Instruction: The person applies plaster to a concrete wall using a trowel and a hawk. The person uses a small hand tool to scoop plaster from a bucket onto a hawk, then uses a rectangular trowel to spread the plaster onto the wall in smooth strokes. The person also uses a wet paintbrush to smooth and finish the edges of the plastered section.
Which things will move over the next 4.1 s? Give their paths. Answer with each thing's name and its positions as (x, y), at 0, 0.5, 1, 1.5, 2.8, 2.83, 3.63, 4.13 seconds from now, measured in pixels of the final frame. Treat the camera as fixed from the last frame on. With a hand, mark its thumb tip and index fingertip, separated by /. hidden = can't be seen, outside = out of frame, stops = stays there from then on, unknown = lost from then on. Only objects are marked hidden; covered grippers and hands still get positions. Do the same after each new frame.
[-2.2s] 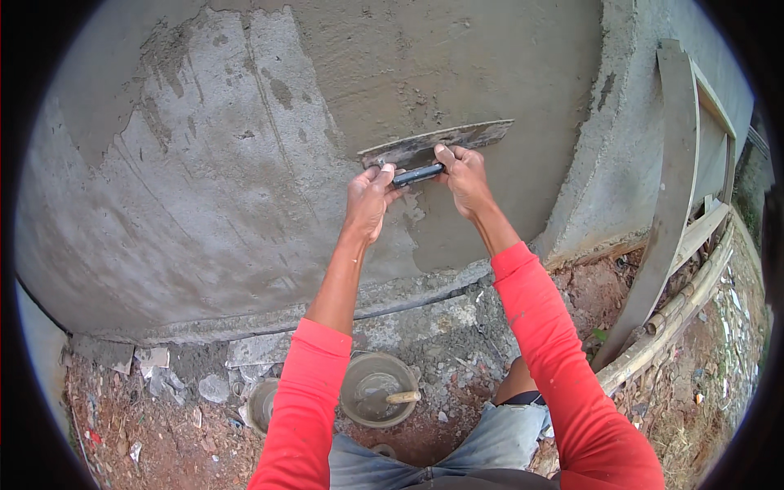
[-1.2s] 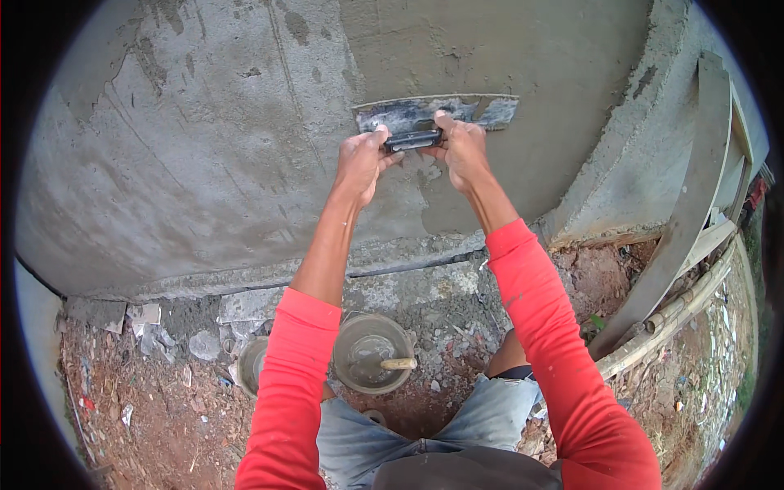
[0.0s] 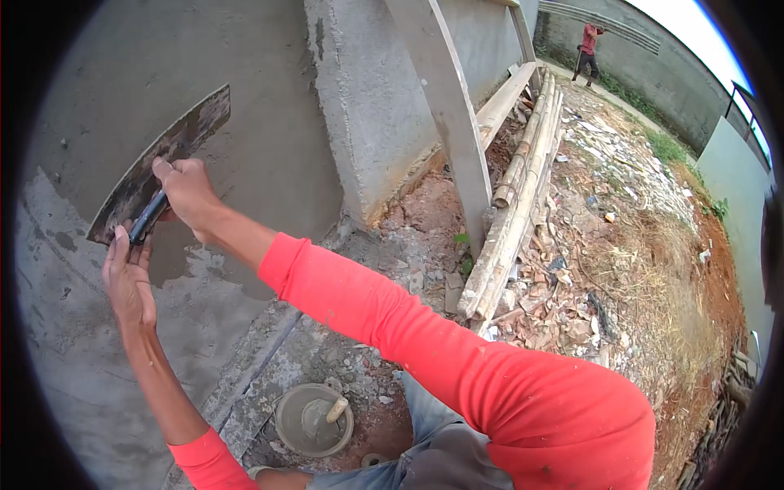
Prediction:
rectangular steel trowel with black handle: (157, 165) (230, 159) (238, 161) (187, 176) (175, 198) (156, 188) (97, 97) (175, 86)
left hand: (119, 222)/(130, 215) (173, 299)/(175, 293) (94, 284)/(69, 284) (93, 288)/(67, 287) stops
right hand: (160, 151)/(164, 178) (245, 133)/(236, 156) (250, 152)/(248, 178) (203, 189)/(222, 181) (184, 195)/(196, 187) (169, 183)/(181, 175) (106, 104)/(123, 85) (189, 92)/(209, 79)

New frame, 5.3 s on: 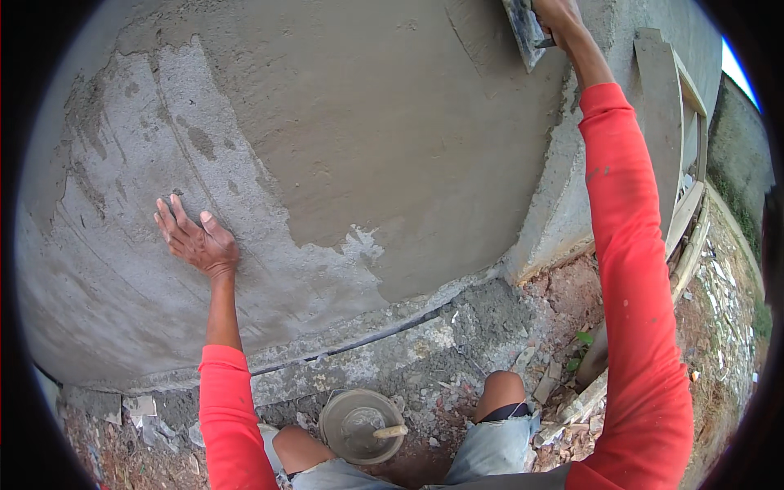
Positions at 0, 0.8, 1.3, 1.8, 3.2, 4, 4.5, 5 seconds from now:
rectangular steel trowel with black handle: (523, 22) outside outside (402, 9) (360, 53) outside (425, 228) (547, 99)
right hand: outside outside outside outside/(452, 3) outside outside (438, 208)/(451, 214) (523, 14)/(526, 39)

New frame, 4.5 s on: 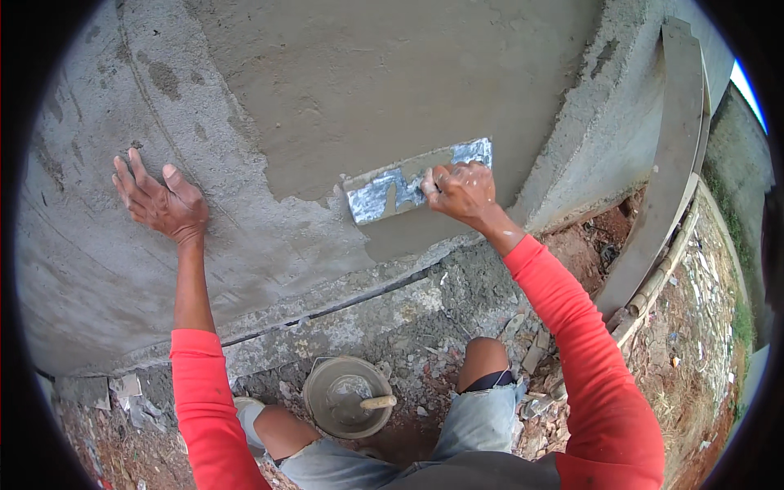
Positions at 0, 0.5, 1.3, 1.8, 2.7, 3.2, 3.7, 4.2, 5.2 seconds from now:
rectangular steel trowel with black handle: (416, 181) (564, 57) (416, 348) (432, 317) (278, 401) (257, 398) (338, 425) (351, 420) (362, 426)
small scooping trowel with wooden handle: (369, 403) (369, 403) (369, 403) (369, 403) (369, 403) (350, 410) (387, 397) (416, 406) (384, 399)
left hand: (167, 162)/(131, 145) (169, 158)/(132, 142) (208, 286)/(190, 262) outside/(327, 486) (298, 398)/(297, 399) (246, 404)/(256, 399) (330, 440)/(336, 427) (344, 422)/(351, 415) (354, 425)/(359, 419)
right hand: (433, 160)/(446, 168) outside (437, 340)/(439, 353) (435, 317)/(433, 325) (352, 378)/(341, 379) (354, 408)/(369, 402) (408, 419)/(399, 402) (453, 418)/(434, 402) (421, 404)/(403, 392)

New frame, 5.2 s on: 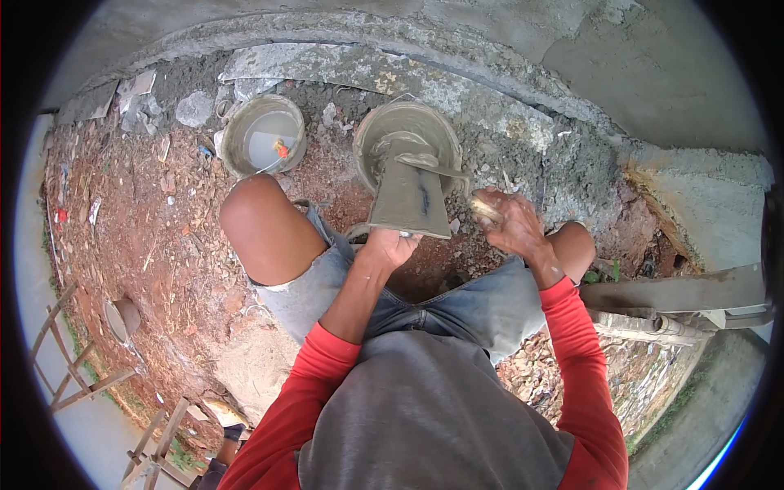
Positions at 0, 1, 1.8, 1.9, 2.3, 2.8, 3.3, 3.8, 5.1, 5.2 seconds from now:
rectangular steel trowel with black handle: (410, 196) (406, 189) (372, 91) (391, 96) (358, 109) (402, 127) (401, 132) (341, 118) (419, 138) (418, 139)
small scooping trowel with wooden handle: (459, 184) (470, 229) (450, 141) (440, 148) (431, 147) (460, 162) (458, 195) (445, 183) (447, 107) (442, 110)
grey plaster bucket: (407, 147) (407, 147) (407, 147) (407, 147) (407, 147) (443, 170) (448, 175) (414, 157) stops
left hand: (403, 189)/(412, 186) (396, 196)/(408, 188) (355, 94)/(370, 102) (367, 100)/(377, 110) (355, 112)/(362, 108) (383, 130)/(394, 125) (394, 130)/(405, 124) (338, 122)/(348, 117) (391, 141)/(433, 130) (390, 141)/(430, 130)
right hand: (488, 219)/(481, 193) (491, 260)/(490, 234) (459, 148)/(456, 132) (458, 160)/(451, 144) (451, 160)/(450, 149) (469, 168)/(473, 156) (460, 197)/(472, 191) (459, 180)/(465, 197) (460, 147)/(470, 143) (461, 144)/(471, 137)

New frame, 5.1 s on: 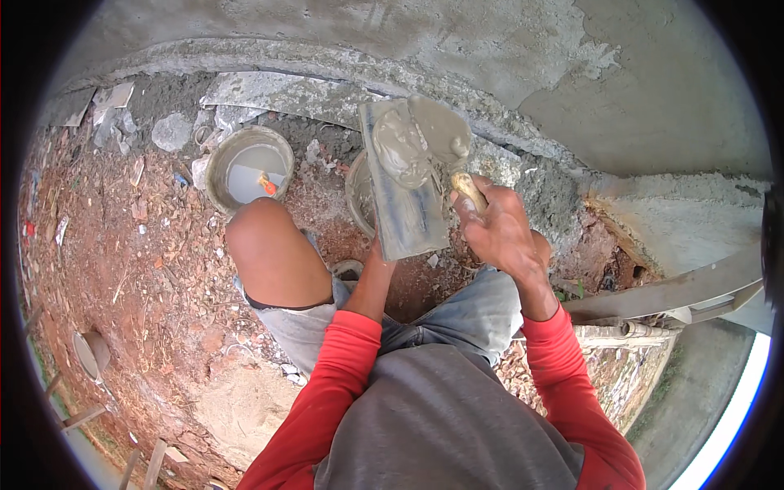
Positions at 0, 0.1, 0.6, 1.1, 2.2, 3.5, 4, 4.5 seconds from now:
rectangular steel trowel with black handle: (403, 179) (402, 180) (372, 174) hidden (366, 184) (442, 167) (526, 120) (561, 59)
small scooping trowel with wooden handle: (453, 159) (449, 161) (467, 179) (410, 190) (457, 209) hidden (419, 206) (419, 206)
left hand: (377, 182)/(415, 171) (376, 181)/(412, 171) (380, 185)/(380, 161) unknown
right hand: (460, 193)/(466, 189) (461, 191)/(467, 184) (470, 225)/(470, 214) (425, 202)/(425, 194) (483, 230)/(472, 239) (468, 172)/(448, 156) (534, 131)/(532, 116) (571, 56)/(561, 54)

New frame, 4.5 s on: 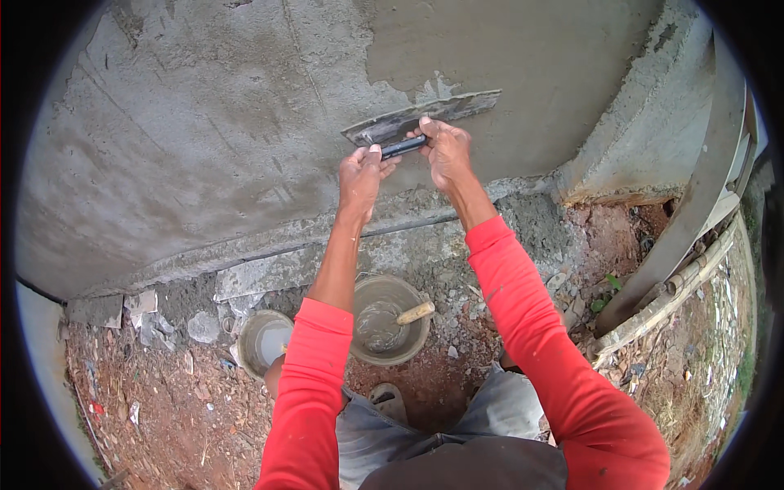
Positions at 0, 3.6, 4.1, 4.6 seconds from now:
rectangular steel trowel with black handle: (419, 124) (468, 183) (384, 113) (416, 123)
left hand: (380, 141)/(387, 144) outside outside outside
right hand: (423, 113)/(418, 118) (480, 178)/(469, 181) (411, 118)/(409, 131) (416, 144)/(424, 152)

